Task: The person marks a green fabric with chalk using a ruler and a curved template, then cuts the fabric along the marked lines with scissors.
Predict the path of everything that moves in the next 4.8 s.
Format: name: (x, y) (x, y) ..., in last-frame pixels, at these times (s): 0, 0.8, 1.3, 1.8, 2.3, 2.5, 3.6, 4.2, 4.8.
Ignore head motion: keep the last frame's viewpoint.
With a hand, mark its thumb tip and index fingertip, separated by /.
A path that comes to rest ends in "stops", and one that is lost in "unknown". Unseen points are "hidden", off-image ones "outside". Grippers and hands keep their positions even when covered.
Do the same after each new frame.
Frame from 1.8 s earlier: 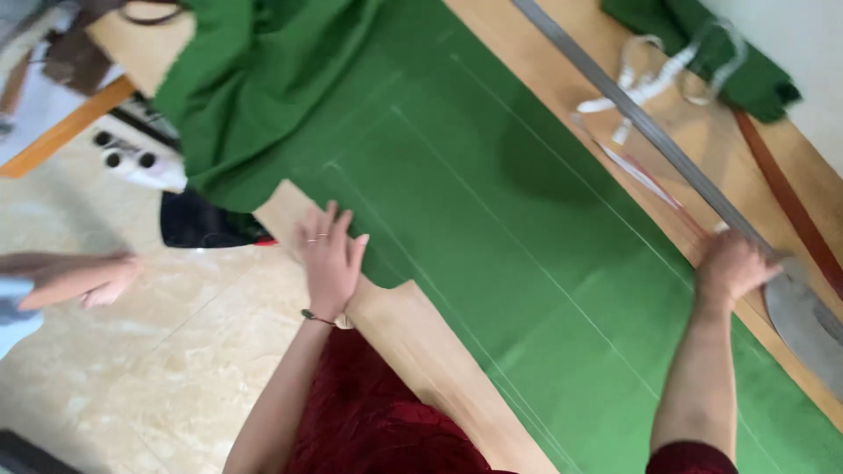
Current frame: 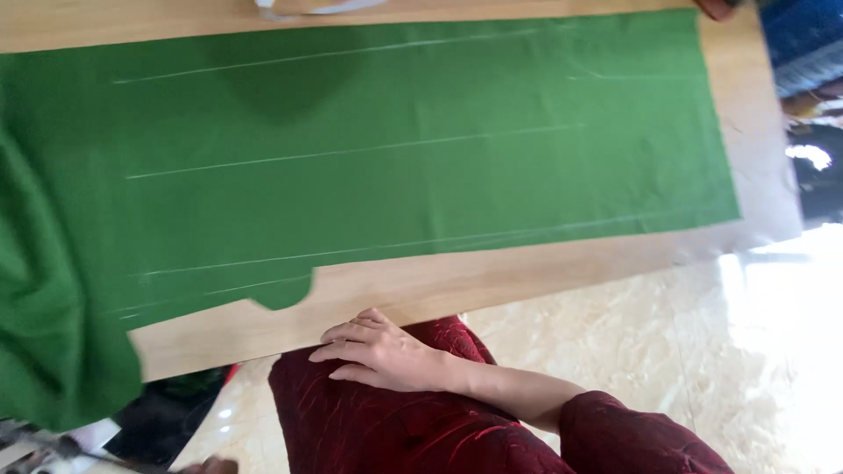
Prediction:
large black tailor scissors: hidden (783, 257) (830, 249) outside (801, 256) (790, 261) (772, 245) (764, 227) (755, 217)
green chalk-marked fabric: (382, 151) (382, 151) (382, 151) (608, 137) (595, 147) (596, 148) (590, 149) stops
left hand: (267, 436)/(264, 429) (687, 316)/(672, 304) (682, 254)/(693, 229) (729, 250)/(732, 222) (716, 244)/(721, 215) (714, 242)/(723, 217) stops
right hand: (334, 375)/(316, 354) (722, 272)/(736, 244) (828, 270)/(769, 279) outside/(796, 275) (822, 268)/(766, 258) (816, 278)/(758, 268) (773, 253)/(743, 242) (763, 236)/(728, 234) (751, 230)/(720, 242)

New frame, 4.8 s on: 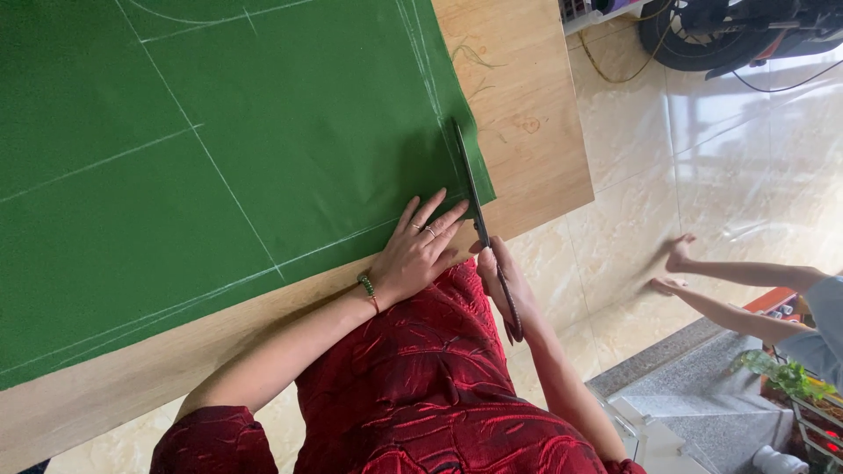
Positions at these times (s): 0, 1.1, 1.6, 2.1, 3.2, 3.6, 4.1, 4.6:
large black tailor scissors: (482, 234) (469, 171) (461, 138) (458, 129) (442, 82) (442, 79) (448, 73) (526, 127)
green chalk-marked fabric: (237, 165) (221, 152) (214, 149) (208, 148) (206, 144) (203, 144) (196, 151) (210, 171)
right hand: (483, 248)/(470, 249) (469, 186)/(465, 205) (456, 149)/(455, 161) (454, 137)/(452, 150) (428, 81)/(436, 118) (430, 78)/(436, 118) (444, 83)/(444, 107) (543, 137)/(518, 154)

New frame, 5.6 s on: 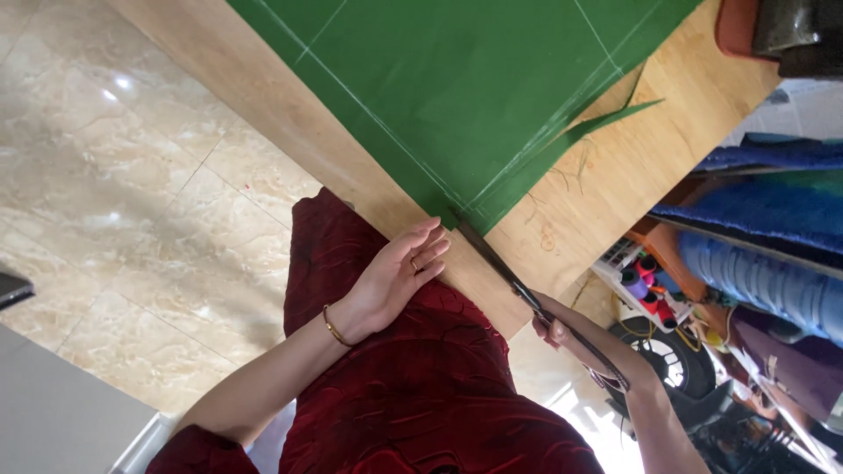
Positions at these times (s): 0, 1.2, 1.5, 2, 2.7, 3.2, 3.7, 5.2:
large black tailor scissors: (524, 292) (518, 273) (513, 268) (492, 254) (457, 223) (453, 218) (433, 192) (401, 158)
green chalk-marked fabric: (468, 72) (479, 84) (480, 80) (482, 77) (477, 77) (468, 70) (457, 61) outside
left hand: (425, 232)/(437, 220) (435, 224)/(446, 219) (435, 224)/(447, 220) (435, 224)/(447, 222) (431, 226)/(444, 227) (428, 226)/(443, 228) (427, 224)/(442, 230) (329, 98)/(318, 104)
right hand: (549, 323)/(517, 298) (519, 296)/(501, 265) (516, 288)/(499, 263) (490, 268)/(477, 260) (463, 239)/(467, 255) (458, 236)/(464, 245) (441, 210)/(454, 230) (405, 169)/(414, 194)

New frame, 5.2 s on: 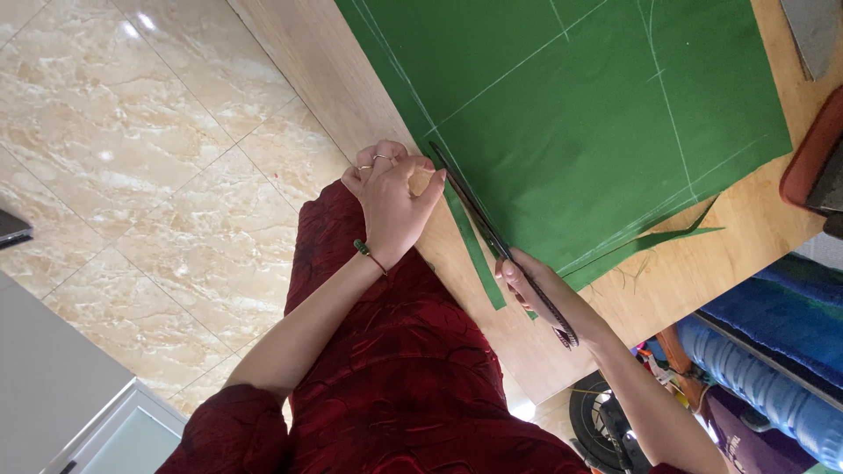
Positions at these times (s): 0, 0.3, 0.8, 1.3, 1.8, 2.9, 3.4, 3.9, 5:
large black tailor scissors: (497, 245) (495, 239) (496, 238) (489, 228) (484, 226) (460, 187) (476, 220) (479, 216) (456, 181)
green chalk-marked fabric: (566, 118) (564, 113) (564, 109) (563, 107) (561, 104) (546, 75) (546, 55) (542, 52) (541, 46)
left hand: (443, 176)/(429, 177) (442, 181)/(431, 182) (434, 179)/(438, 161) (434, 182)/(437, 166) (431, 186)/(434, 169) (425, 181)/(433, 170) (400, 123)/(393, 114) (409, 125)/(412, 136) (412, 133)/(412, 145)
right hand: (500, 258)/(500, 278) (497, 250)/(498, 272) (498, 250)/(498, 270) (488, 243)/(489, 264) (488, 239)/(485, 260) (468, 198)/(458, 222) (474, 245)/(468, 232) (500, 242)/(468, 218) (460, 195)/(445, 193)

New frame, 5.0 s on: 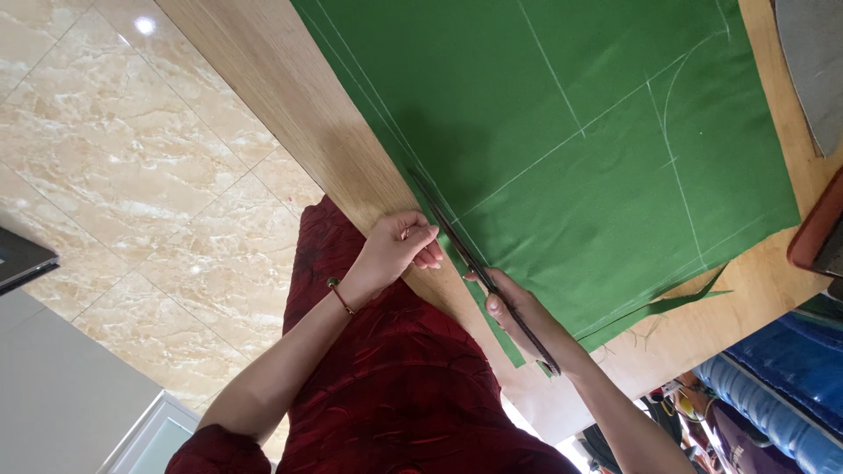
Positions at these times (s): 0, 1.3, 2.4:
large black tailor scissors: (479, 273) (445, 218) (414, 174)
green chalk-marked fabric: (560, 151) (551, 133) (548, 125)
right hand: (486, 295)/(468, 277) (448, 230)/(441, 247) (416, 186)/(418, 214)

